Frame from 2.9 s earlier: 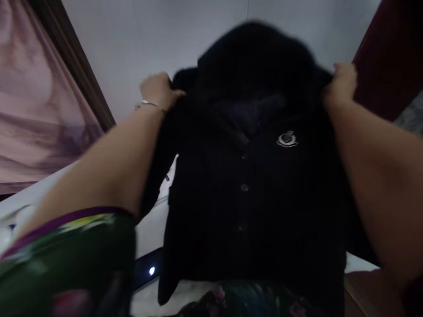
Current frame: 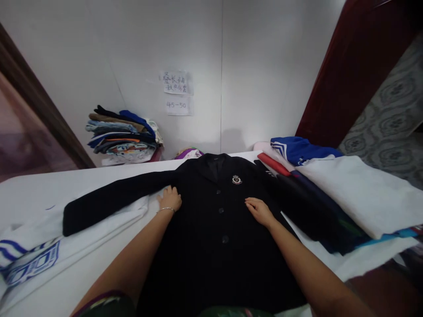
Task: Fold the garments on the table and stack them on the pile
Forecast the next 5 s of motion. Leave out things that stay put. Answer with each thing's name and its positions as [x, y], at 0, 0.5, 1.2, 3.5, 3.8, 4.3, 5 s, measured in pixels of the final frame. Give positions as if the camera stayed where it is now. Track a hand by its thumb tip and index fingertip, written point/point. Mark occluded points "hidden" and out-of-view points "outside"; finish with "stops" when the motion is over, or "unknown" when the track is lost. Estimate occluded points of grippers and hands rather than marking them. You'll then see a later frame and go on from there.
black blazer with crest: [221, 218] [221, 218] [222, 224] [203, 222] [205, 223] [206, 224] [212, 222]
left hand: [181, 193]/[178, 190] [192, 196]/[185, 191] [197, 194]/[193, 190] [146, 156]/[146, 153] [156, 155]/[156, 150] [208, 220]/[210, 207] [218, 227]/[217, 219]
right hand: [248, 204]/[243, 204] [270, 200]/[266, 194] [300, 172]/[301, 171] [222, 202]/[223, 196] [220, 193]/[223, 184] [218, 187]/[218, 186] [235, 192]/[235, 182]

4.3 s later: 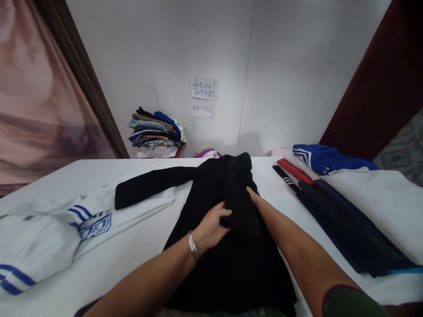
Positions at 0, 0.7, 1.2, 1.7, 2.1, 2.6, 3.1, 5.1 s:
black blazer with crest: [221, 220] [226, 220] [221, 215] [221, 215] [221, 215] [221, 215] [221, 215] [200, 268]
left hand: [232, 212]/[234, 201] [240, 221]/[238, 214] [259, 240]/[252, 219] [258, 239]/[252, 217] stops
right hand: [237, 186]/[237, 185] [253, 193]/[253, 184] [241, 165]/[245, 157] [234, 176]/[236, 172] [236, 187]/[239, 181] [261, 222]/[266, 210] [273, 253]/[277, 235] [320, 222]/[318, 218]

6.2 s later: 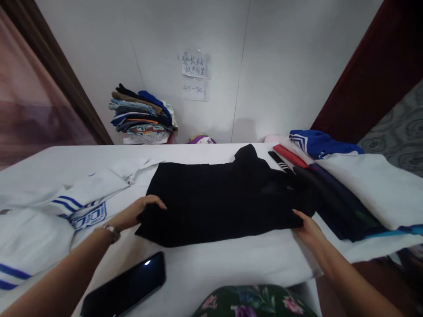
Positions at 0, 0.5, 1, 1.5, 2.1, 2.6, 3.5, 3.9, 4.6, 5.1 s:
black blazer with crest: [221, 201] [213, 203] [218, 202] [218, 202] [218, 202] [217, 203] [216, 207] [210, 211] [216, 205] [217, 211]
left hand: [158, 205]/[162, 205] [148, 221]/[156, 217] [174, 210]/[178, 199] [189, 215]/[187, 201] [203, 208]/[199, 197] [203, 208]/[200, 198] [203, 207]/[199, 197] [191, 184]/[191, 182] [181, 168]/[185, 164] [175, 202]/[179, 202]
right hand: [292, 207]/[294, 203] [299, 216]/[299, 210] [298, 212]/[303, 195] [281, 213]/[278, 202] [261, 170]/[259, 166] unknown

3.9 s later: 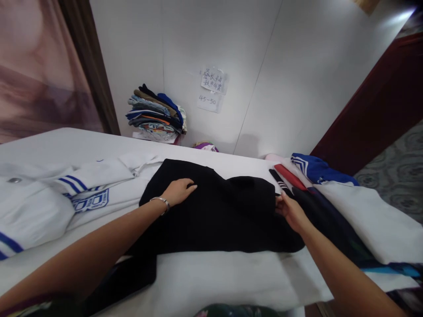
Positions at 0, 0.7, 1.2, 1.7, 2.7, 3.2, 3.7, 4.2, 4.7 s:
black blazer with crest: [215, 213] [217, 211] [219, 216] [216, 217] [214, 219] [215, 219] [224, 216] [229, 213] [234, 214]
left hand: [196, 186]/[195, 185] [187, 169]/[191, 167] [177, 201]/[181, 201] [180, 208]/[183, 205] [188, 191]/[186, 185] [189, 195]/[188, 188] [189, 195]/[187, 187] [253, 232]/[255, 210] [273, 241]/[267, 215]
right hand: [280, 192]/[276, 200] [270, 147]/[272, 136] [304, 183]/[303, 170] [307, 231]/[298, 220] [270, 186]/[270, 183] [270, 188]/[271, 184] [289, 202]/[279, 199] [299, 239]/[297, 235] [301, 229]/[300, 211]

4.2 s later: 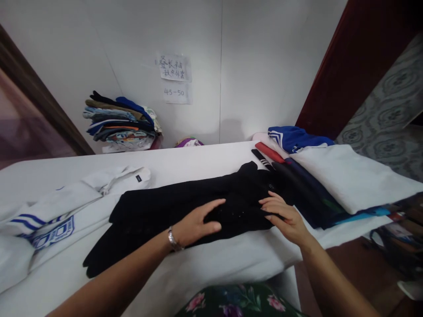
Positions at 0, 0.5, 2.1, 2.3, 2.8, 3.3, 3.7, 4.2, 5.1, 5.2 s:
black blazer with crest: [192, 211] [194, 212] [199, 206] [199, 207] [200, 212] [200, 212] [201, 212] [204, 211] [200, 207] [199, 209]
left hand: [218, 223]/[224, 200] [230, 230]/[226, 204] [135, 160]/[128, 146] [134, 170]/[136, 159] [155, 188]/[153, 183] [178, 192]/[175, 187] [177, 199]/[170, 204] [164, 200]/[170, 187] [156, 180]/[150, 183] [160, 187]/[151, 189]
right hand: [268, 217]/[263, 214] [272, 205]/[271, 188] [250, 171]/[247, 171] [254, 175]/[250, 175] [248, 188]/[251, 190] [251, 181]/[249, 176] [251, 178]/[252, 176] [256, 185]/[255, 180] [255, 170]/[255, 171] [253, 172]/[254, 173]

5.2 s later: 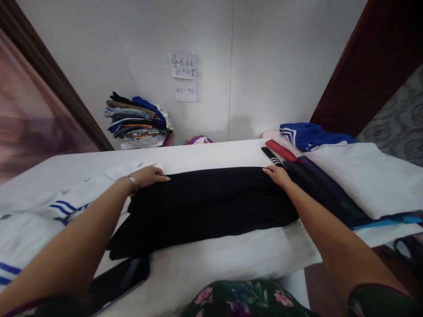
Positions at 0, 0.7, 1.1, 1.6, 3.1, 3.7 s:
black blazer with crest: [208, 204] [208, 206] [208, 206] [208, 206] [208, 206] [227, 207]
left hand: [172, 181]/[164, 184] [200, 194]/[199, 184] unknown
right hand: [263, 170]/[264, 171] [247, 175]/[247, 168] [244, 178]/[244, 172] [256, 175]/[258, 171] [215, 209]/[214, 195] [214, 208]/[213, 194]

